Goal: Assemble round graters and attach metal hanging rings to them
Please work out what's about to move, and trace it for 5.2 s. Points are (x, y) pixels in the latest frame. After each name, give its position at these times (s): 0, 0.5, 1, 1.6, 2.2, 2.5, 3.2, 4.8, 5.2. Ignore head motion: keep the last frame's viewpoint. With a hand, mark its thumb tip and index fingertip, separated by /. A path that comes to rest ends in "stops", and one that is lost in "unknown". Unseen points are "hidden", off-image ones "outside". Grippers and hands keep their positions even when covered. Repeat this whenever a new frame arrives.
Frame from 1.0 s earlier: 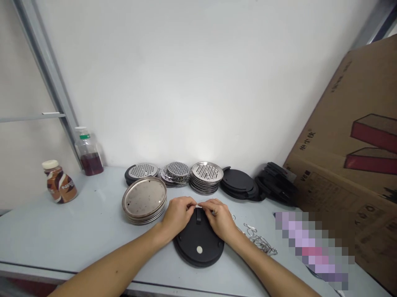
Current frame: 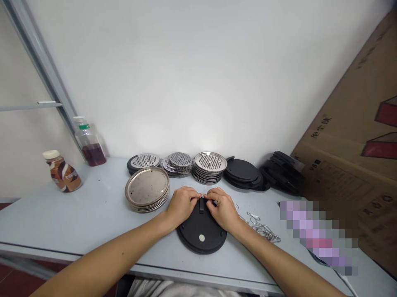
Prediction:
round steel grater with black holder: (202, 226) (201, 227) (201, 226) (203, 226) (202, 226) (203, 226) (197, 203) (114, 153) (92, 187)
metal hanging ring: (203, 196) (203, 195) (204, 196) (211, 195) (208, 195) (209, 194) (211, 188) hidden hidden
left hand: (198, 197)/(204, 198) (198, 197)/(206, 198) (198, 197)/(205, 197) (211, 221)/(213, 199) (206, 214)/(205, 191) (208, 214)/(210, 196) (202, 194)/(208, 191) (100, 156)/(101, 150) (82, 182)/(81, 181)
right hand: (209, 200)/(203, 203) (211, 200)/(204, 201) (212, 199)/(205, 197) (215, 194)/(210, 193) (211, 195)/(208, 193) (209, 197)/(208, 191) (212, 193)/(209, 190) (220, 180)/(211, 186) (216, 185)/(208, 190)

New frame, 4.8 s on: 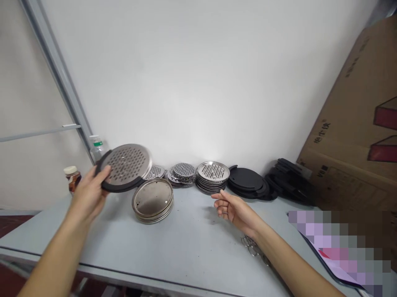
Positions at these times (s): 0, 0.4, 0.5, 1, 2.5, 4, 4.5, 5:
round steel grater with black holder: (125, 167) (105, 198) (116, 193) (115, 209) stops
shallow silver metal tray: (153, 197) (153, 197) (153, 197) (153, 197) (212, 234) (210, 229) (206, 204) (209, 228)
left hand: (112, 170)/(114, 165) (96, 194)/(95, 193) (105, 191)/(106, 190) (106, 201)/(101, 202) (202, 207)/(204, 211) (197, 207)/(203, 209) (194, 192)/(201, 190) (197, 207)/(202, 209)
right hand: (222, 190)/(213, 196) (218, 195)/(211, 200) (218, 195)/(211, 199) (216, 198)/(210, 202) (232, 207)/(222, 203) (230, 203)/(220, 192) (236, 192)/(230, 187) (231, 202)/(221, 199)

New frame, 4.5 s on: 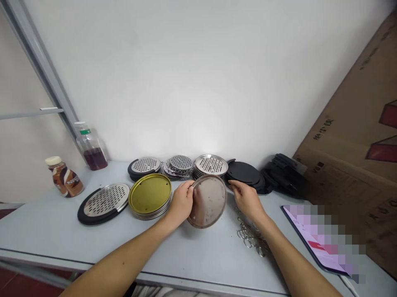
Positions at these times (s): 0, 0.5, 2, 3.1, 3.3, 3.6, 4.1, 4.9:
shallow silver metal tray: (207, 201) (208, 225) (208, 233) stops
small perforated metal disc: (181, 162) (181, 162) (182, 163) (203, 185) (204, 202) (205, 217) (208, 228) (209, 232)
left hand: (192, 187)/(199, 184) (194, 201)/(199, 203) (187, 170)/(179, 162) (201, 203)/(199, 187) (201, 221)/(202, 201) (197, 239)/(202, 216) (202, 248)/(207, 223) (203, 253)/(213, 216)
right hand: (234, 186)/(227, 181) (228, 196)/(218, 192) (222, 201)/(215, 196) (222, 189)/(218, 185) (225, 188)/(222, 184) (220, 197)/(216, 194) (219, 199)/(215, 196) (218, 208)/(212, 202)

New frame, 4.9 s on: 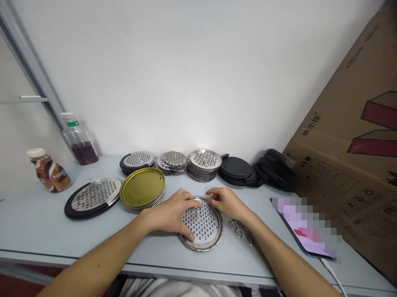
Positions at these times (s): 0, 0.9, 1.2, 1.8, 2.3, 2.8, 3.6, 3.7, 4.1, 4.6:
perforated steel grater lid: (204, 160) (204, 160) (204, 160) (201, 160) (201, 159) (201, 161) (204, 213) (201, 214) stops
left hand: (195, 243)/(205, 208) (194, 245)/(205, 207) (195, 243)/(205, 207) (183, 250)/(201, 199) (180, 251)/(200, 199) (181, 250)/(200, 197) (183, 244)/(187, 185) (183, 245)/(188, 186) (183, 244)/(192, 192) (184, 246)/(194, 195)
right hand: (210, 200)/(205, 195) (210, 200)/(205, 195) (212, 190)/(208, 186) (213, 167)/(209, 168) (213, 166)/(209, 167) (214, 156)/(210, 155) (216, 196)/(217, 202) (214, 197)/(213, 202) (211, 202)/(209, 194) (220, 243)/(207, 198)

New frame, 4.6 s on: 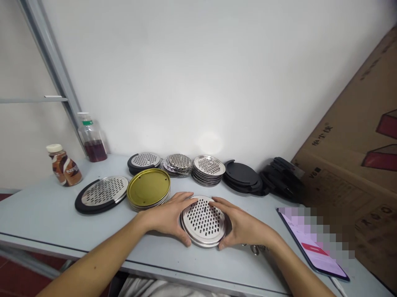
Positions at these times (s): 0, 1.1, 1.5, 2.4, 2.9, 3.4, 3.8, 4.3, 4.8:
black plastic grater holder: (241, 173) (241, 173) (241, 173) (241, 173) (243, 174) (244, 170) (255, 163) (243, 192) (251, 218)

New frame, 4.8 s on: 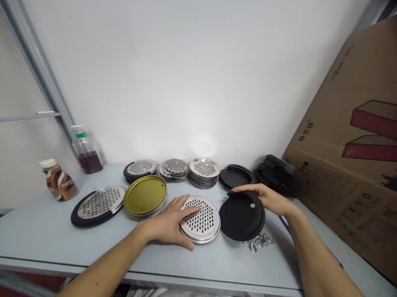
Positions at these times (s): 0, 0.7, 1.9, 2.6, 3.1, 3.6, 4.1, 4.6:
black plastic grater holder: (242, 215) (231, 209) (213, 216) (211, 217) (209, 216) (210, 216) (208, 217) (205, 207)
right hand: (245, 199)/(234, 192) (233, 189)/(227, 185) (231, 234)/(216, 193) (223, 236)/(210, 197) (224, 233)/(212, 193) (223, 233)/(212, 194) (215, 243)/(205, 201) (223, 204)/(211, 195)

